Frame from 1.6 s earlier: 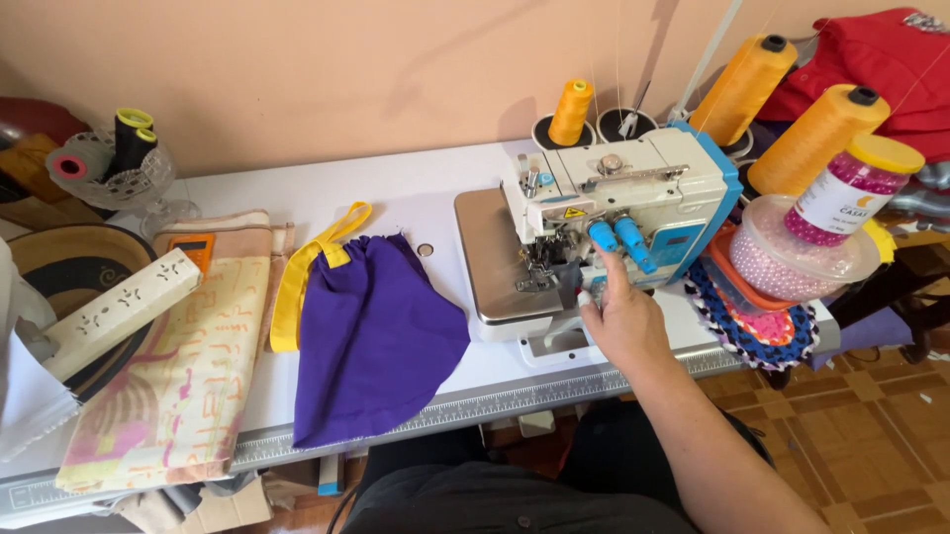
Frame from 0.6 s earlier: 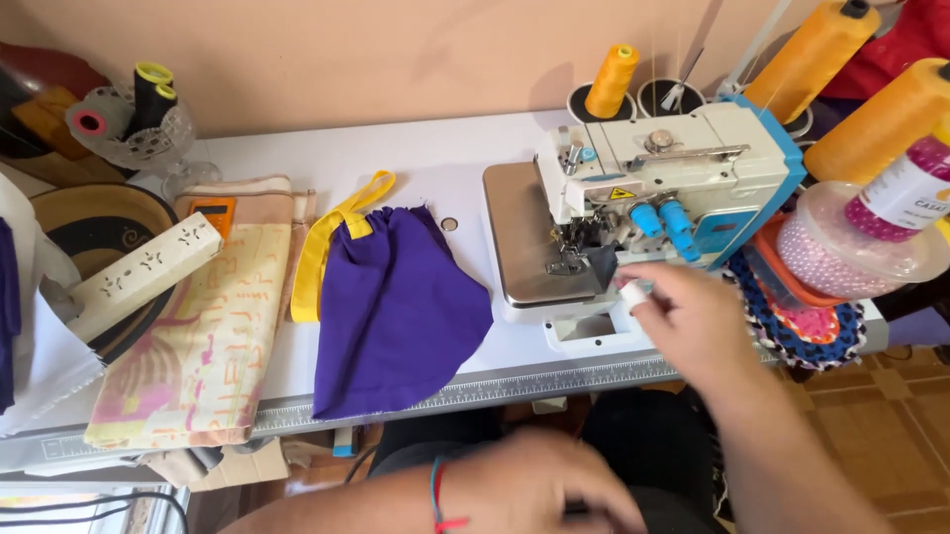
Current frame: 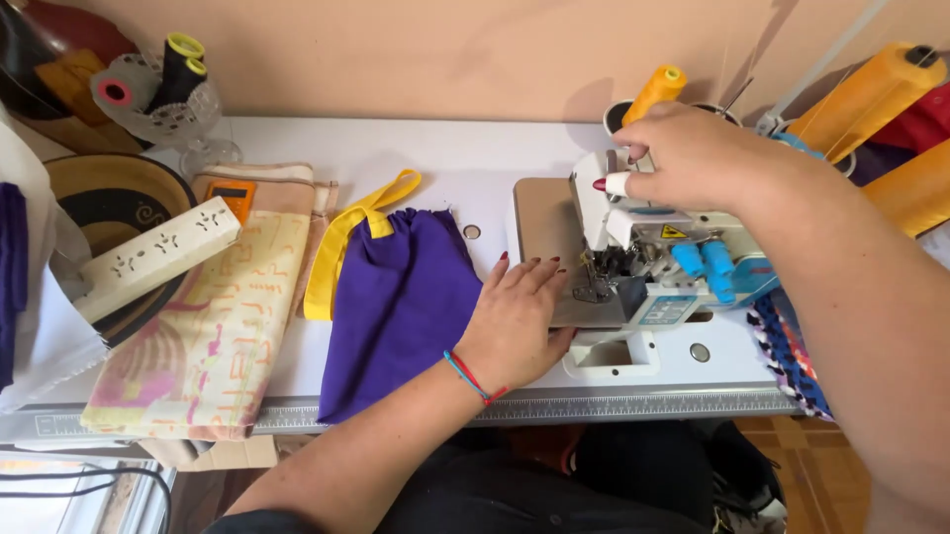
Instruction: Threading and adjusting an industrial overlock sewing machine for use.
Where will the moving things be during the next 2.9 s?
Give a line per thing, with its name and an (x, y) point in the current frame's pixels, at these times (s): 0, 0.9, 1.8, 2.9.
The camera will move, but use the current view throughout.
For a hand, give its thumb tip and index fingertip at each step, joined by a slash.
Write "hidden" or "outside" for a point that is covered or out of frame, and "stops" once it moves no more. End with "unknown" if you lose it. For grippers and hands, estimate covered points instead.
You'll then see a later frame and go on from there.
left hand: (573, 329)/(565, 277) (575, 252)/(568, 250) (560, 252)/(560, 243) (561, 266)/(555, 251)
right hand: (631, 184)/(634, 168) (622, 185)/(610, 148) (618, 184)/(610, 150) (746, 355)/(762, 336)

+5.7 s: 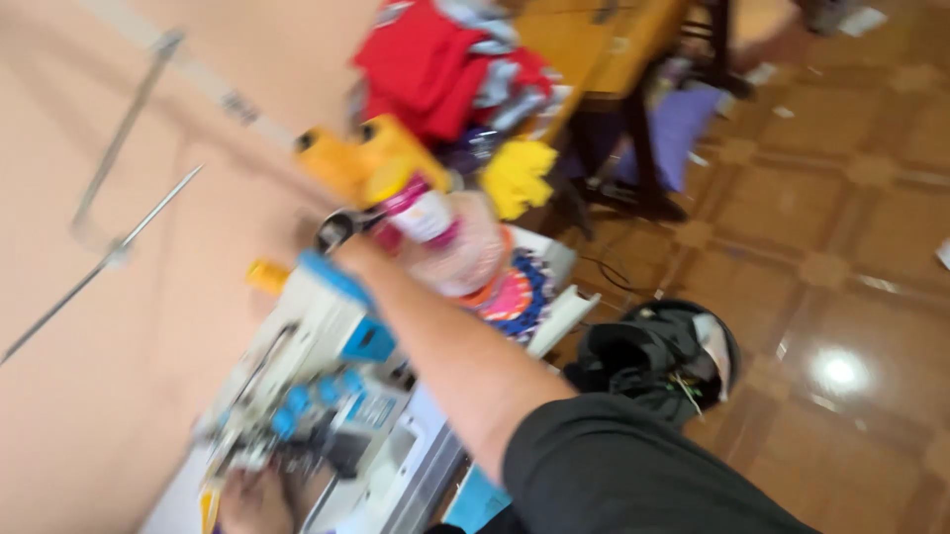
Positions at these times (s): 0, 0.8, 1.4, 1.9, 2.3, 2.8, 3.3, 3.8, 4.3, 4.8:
yellow thread chain: hidden hidden hidden (249, 445) (245, 449) (253, 440) (239, 453) (270, 430) stops
right hand: (337, 249)/(346, 252) (382, 384)/(376, 382) (397, 382)/(390, 377) (414, 381)/(403, 370) (418, 381)/(408, 370) (417, 381)/(407, 372) (415, 382)/(407, 373) (403, 384)/(399, 379) (353, 425)/(339, 421) (241, 448)/(242, 465)

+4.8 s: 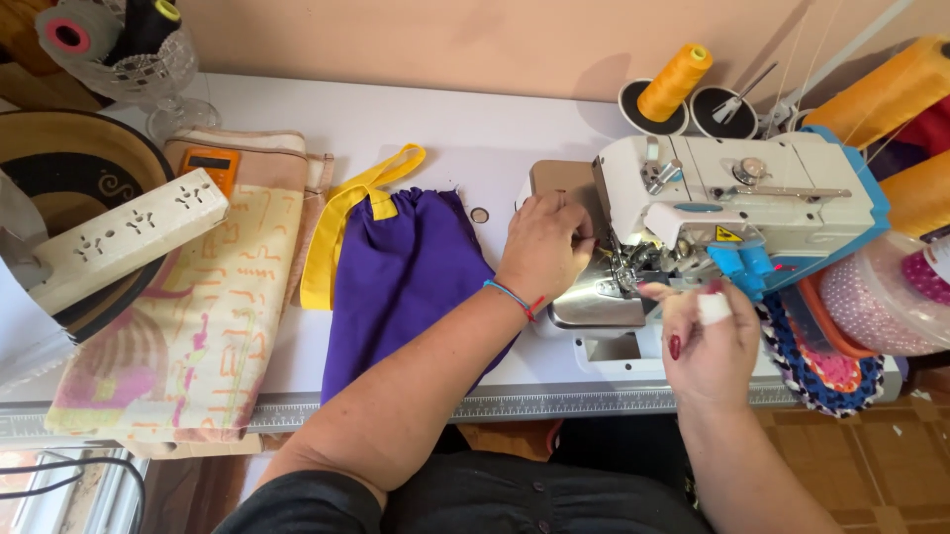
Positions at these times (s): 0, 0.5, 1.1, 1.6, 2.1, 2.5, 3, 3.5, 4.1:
left hand: (590, 245)/(581, 238) (652, 323)/(623, 336) (671, 314)/(642, 325) (656, 306)/(643, 316) (653, 286)/(641, 301) (637, 264)/(639, 287) (635, 255)/(637, 282) (641, 261)/(636, 293) (618, 302)/(597, 296)
right hand: (696, 285)/(679, 297) (745, 281)/(701, 318) (753, 260)/(703, 304) (715, 270)/(678, 313) (749, 270)/(701, 323) (737, 266)/(695, 318) (690, 287)/(669, 338) (734, 298)/(696, 355) (674, 380)/(670, 397)

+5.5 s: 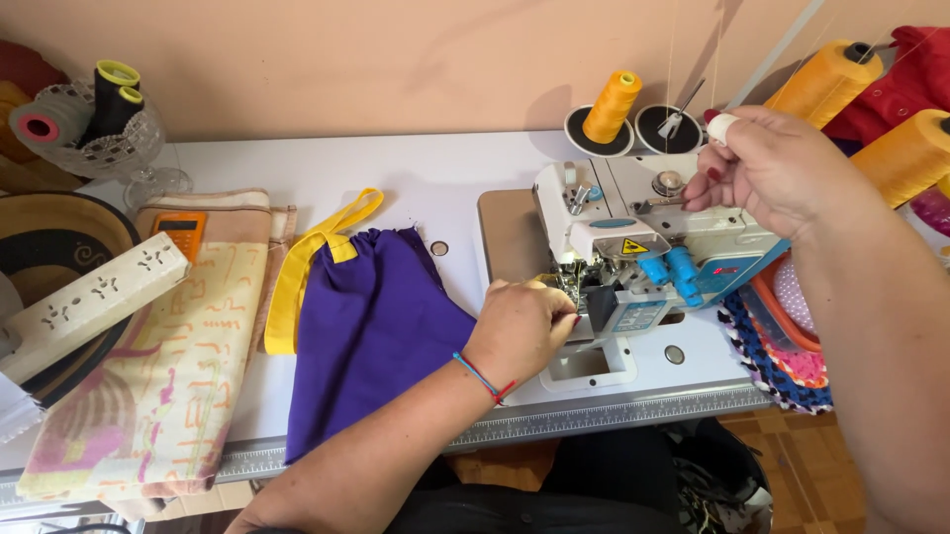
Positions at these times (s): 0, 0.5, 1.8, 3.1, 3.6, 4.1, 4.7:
left hand: (571, 317)/(572, 326) (577, 313)/(574, 319) (580, 345)/(537, 358) (529, 291)/(529, 274) (528, 270)/(521, 262) (514, 274)/(509, 276) (530, 247)/(517, 250)
right hand: (715, 138)/(713, 150) (721, 115)/(727, 130) (745, 72)/(735, 90) (788, 364)/(759, 344) (675, 356)/(672, 346) stops

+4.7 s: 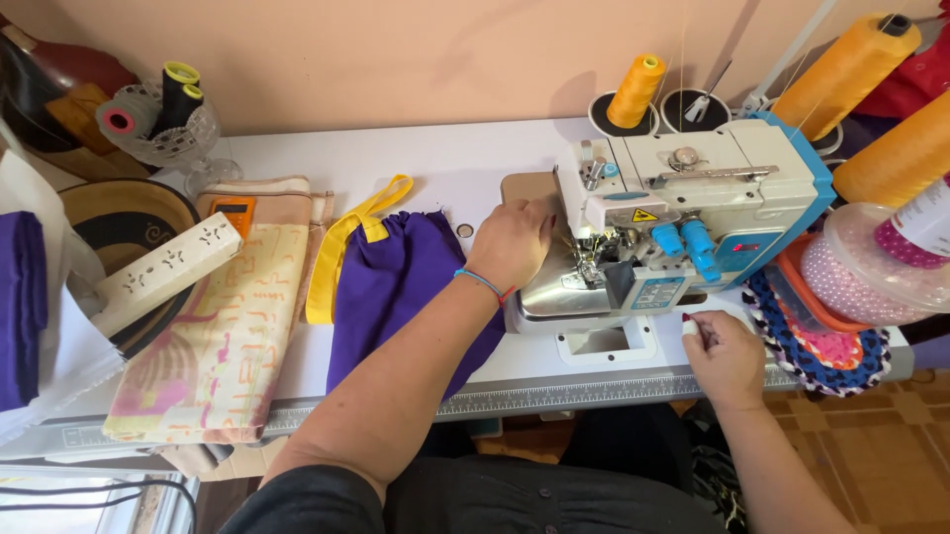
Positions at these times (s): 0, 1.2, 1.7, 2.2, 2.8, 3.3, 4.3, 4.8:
purple fabric piece with yellow strap: (396, 289) (396, 289) (396, 289) (396, 289) (396, 289) (396, 289) (423, 317) (427, 327)
left hand: (551, 221)/(538, 225) (546, 224)/(538, 231) (551, 215)/(540, 222) (551, 210)/(541, 214) (544, 205)/(540, 210) (539, 188)/(534, 194) (406, 225)/(404, 207) (425, 244)/(412, 229)

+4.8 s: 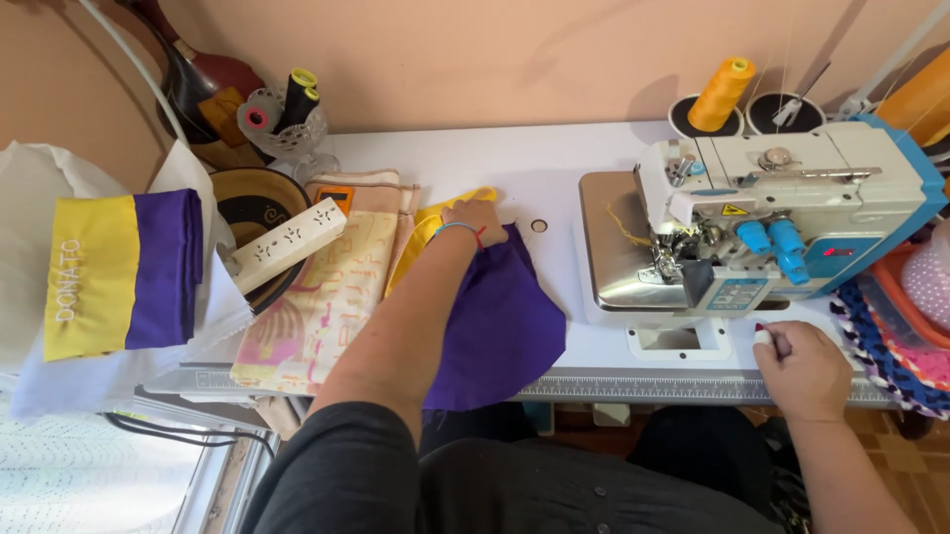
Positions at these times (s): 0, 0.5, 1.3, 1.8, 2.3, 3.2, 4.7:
purple fabric piece with yellow strap: (494, 311) (513, 346) (580, 384) (582, 377) (543, 338) (579, 376) (595, 364)
left hand: (499, 234)/(487, 219) (558, 275)/(563, 259) (638, 331)/(639, 336) (626, 319)/(624, 320) (633, 277)/(641, 273) (658, 307)/(662, 301) (674, 298)/(673, 290)
right hand: (766, 341)/(766, 337) (670, 354)/(662, 336) (654, 347)/(640, 338) (658, 365)/(649, 359) outside (662, 332)/(664, 308) (675, 316)/(670, 289)

